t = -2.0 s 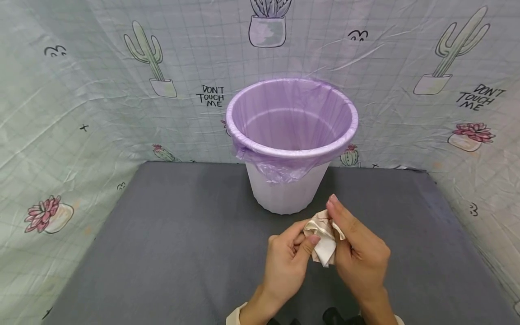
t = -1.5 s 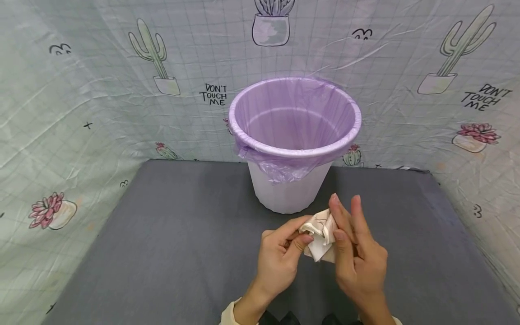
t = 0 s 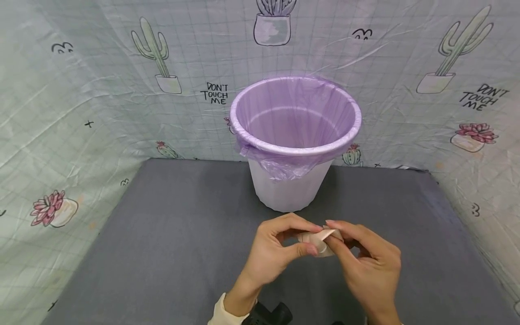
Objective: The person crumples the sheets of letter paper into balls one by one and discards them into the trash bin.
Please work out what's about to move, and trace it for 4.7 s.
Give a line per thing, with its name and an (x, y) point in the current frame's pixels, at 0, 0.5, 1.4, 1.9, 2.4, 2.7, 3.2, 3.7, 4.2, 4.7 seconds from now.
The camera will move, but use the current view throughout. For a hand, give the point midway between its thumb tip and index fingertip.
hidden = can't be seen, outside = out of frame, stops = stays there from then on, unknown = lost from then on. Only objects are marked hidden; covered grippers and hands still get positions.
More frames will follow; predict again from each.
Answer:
crumpled beige letter paper: (321, 242) (321, 229) (311, 225) (315, 226) (312, 224) (311, 221) (313, 228) (312, 250) (301, 221) (309, 221)
left hand: (316, 242) (314, 234) (304, 225) (308, 227) (307, 222) (306, 224) (302, 226) (299, 235) (288, 216) (308, 222)
right hand: (327, 230) (319, 229) (321, 219) (326, 218) (321, 219) (318, 218) (325, 227) (324, 249) (316, 230) (326, 236)

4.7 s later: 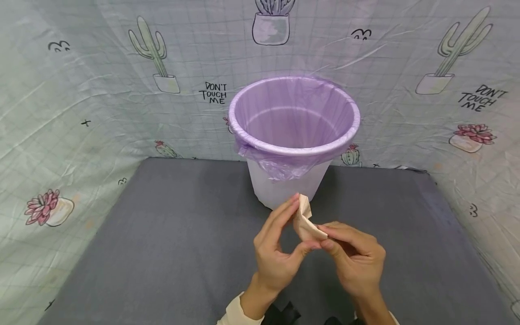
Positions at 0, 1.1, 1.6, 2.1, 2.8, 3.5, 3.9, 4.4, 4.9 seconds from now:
crumpled beige letter paper: (306, 221) (323, 239) (321, 234) (310, 244) (319, 230) (320, 250) (316, 247) (317, 259) (320, 253)
left hand: (306, 222) (320, 240) (313, 232) (301, 236) (308, 224) (315, 239) (308, 231) stops
right hand: (324, 236) (327, 239) (331, 236) (322, 249) (323, 233) (331, 261) (316, 249) (305, 260) (312, 256)

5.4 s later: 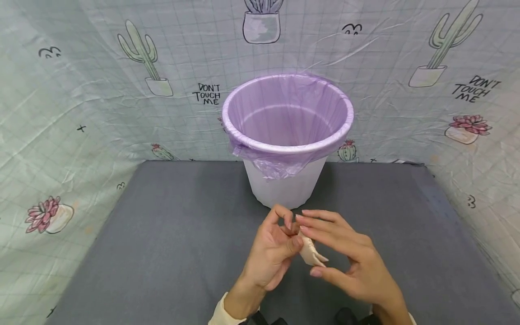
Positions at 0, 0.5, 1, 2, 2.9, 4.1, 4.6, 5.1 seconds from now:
crumpled beige letter paper: (311, 251) (317, 251) (324, 237) (322, 228) (323, 246) (317, 237) (315, 242) (310, 243)
left hand: (296, 235) (307, 236) (324, 240) (315, 228) (312, 237) (312, 239) (309, 241) (300, 249)
right hand: (305, 250) (318, 254) (330, 243) (330, 227) (323, 234) (318, 227) (317, 231) (309, 229)

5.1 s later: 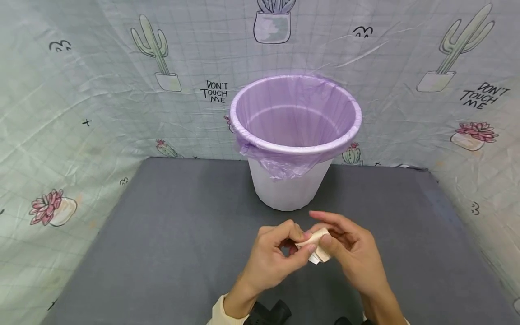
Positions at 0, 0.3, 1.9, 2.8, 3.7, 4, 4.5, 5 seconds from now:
crumpled beige letter paper: (317, 245) (328, 245) (327, 252) (335, 252) (317, 232) (319, 230) (307, 226) (305, 230)
left hand: (307, 250) (317, 246) (320, 254) (327, 252) (320, 234) (316, 230) (305, 227) (309, 233)
right hand: (316, 231) (324, 239) unknown

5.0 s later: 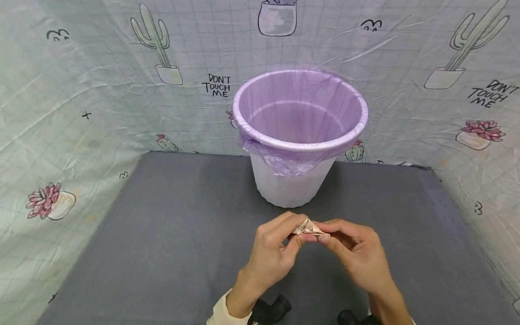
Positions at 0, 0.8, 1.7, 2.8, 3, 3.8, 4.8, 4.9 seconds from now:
crumpled beige letter paper: (309, 228) (306, 219) (311, 237) (318, 236) (333, 238) (325, 249) stops
left hand: (313, 232) (310, 225) (307, 232) (314, 245) (323, 248) (318, 249) stops
right hand: (317, 235) (314, 227) (314, 232) (322, 230) (336, 235) (330, 247) (323, 246) (323, 246)

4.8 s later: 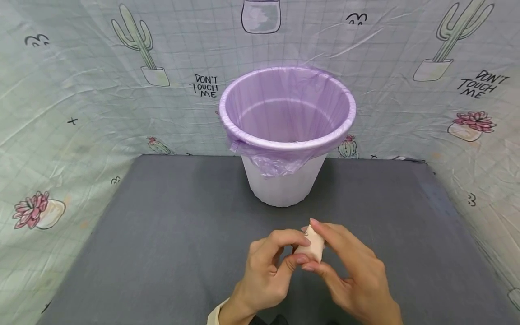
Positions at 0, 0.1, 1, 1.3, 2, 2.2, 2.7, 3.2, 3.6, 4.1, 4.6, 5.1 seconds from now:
crumpled beige letter paper: (311, 245) (311, 245) (310, 243) (314, 250) (318, 259) (314, 254) (314, 253) (317, 247) (313, 230) (314, 218) (341, 202) (362, 177)
left hand: (305, 251) (305, 252) (305, 243) (310, 252) (310, 261) (309, 256) (308, 257) (312, 250) (309, 232) (310, 221) (272, 180) (243, 131)
right hand: (308, 247) (308, 247) (312, 247) (316, 249) (320, 263) (318, 258) (320, 256) (324, 249) (318, 232) (318, 217) (341, 200) (362, 173)

